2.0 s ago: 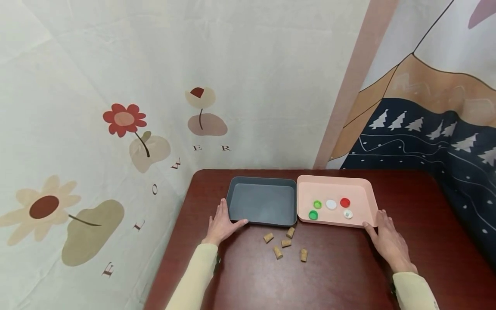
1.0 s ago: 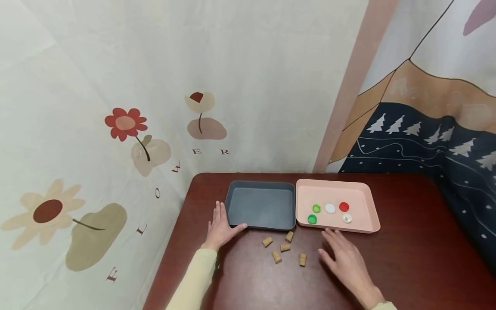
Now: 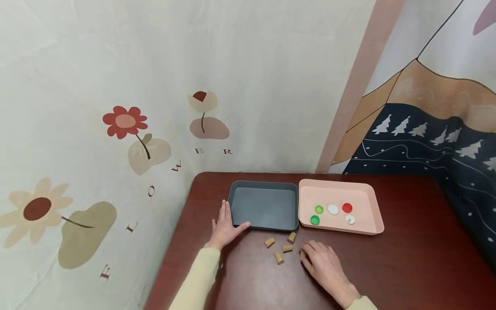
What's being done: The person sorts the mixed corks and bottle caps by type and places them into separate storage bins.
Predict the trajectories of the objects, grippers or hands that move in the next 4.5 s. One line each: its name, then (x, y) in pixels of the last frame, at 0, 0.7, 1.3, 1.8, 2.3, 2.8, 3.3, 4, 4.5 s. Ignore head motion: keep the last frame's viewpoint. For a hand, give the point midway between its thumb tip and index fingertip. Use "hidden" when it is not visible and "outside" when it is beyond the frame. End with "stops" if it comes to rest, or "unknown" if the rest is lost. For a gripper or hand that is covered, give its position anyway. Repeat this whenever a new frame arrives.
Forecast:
tan cork: (303, 255) (293, 229) hidden hidden hidden (287, 225) stops
right hand: (294, 255) (284, 229) (274, 220) (274, 218) (276, 217) (282, 230) (273, 257) (270, 262) (269, 263)

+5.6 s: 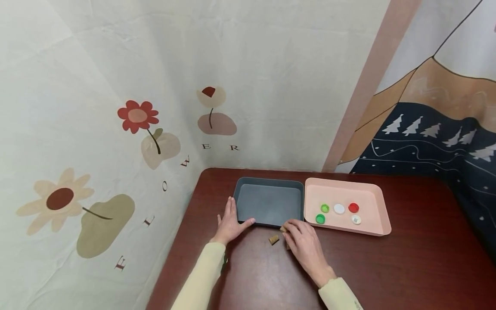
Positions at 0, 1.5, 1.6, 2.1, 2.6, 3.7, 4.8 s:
tan cork: (284, 229) (283, 214) stops
right hand: (277, 231) (288, 215) (291, 218) (292, 229) stops

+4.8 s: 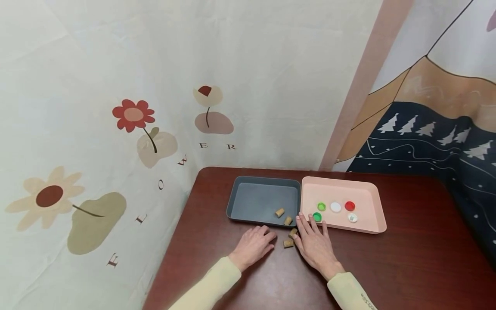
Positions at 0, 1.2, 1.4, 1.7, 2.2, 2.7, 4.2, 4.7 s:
tan cork: (272, 239) (270, 224) (269, 217) (267, 210) (267, 206) (268, 207) (273, 220) (273, 220)
left hand: (268, 242) (264, 228) (261, 222) (260, 214) (261, 208) (262, 207) (272, 235) (279, 247)

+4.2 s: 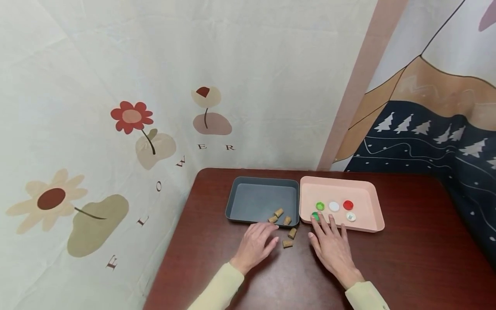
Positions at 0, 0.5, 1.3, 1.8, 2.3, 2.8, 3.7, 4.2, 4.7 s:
tan cork: (288, 244) (288, 244) (289, 243) (289, 244) (279, 241) (267, 224) (258, 203) (260, 203) (259, 207)
left hand: (272, 234) (278, 245) (284, 248) (282, 245) (273, 243) (260, 227) (252, 206) stops

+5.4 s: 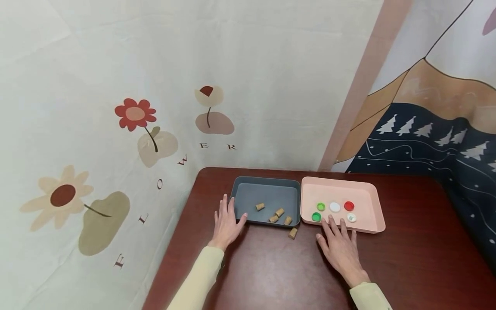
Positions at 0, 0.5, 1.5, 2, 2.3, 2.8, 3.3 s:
tan cork: (293, 232) (293, 232) (293, 232) (294, 234) (296, 233) (296, 222) hidden
right hand: (314, 228) (302, 229) (287, 235) (289, 236) (291, 235) (290, 224) unknown

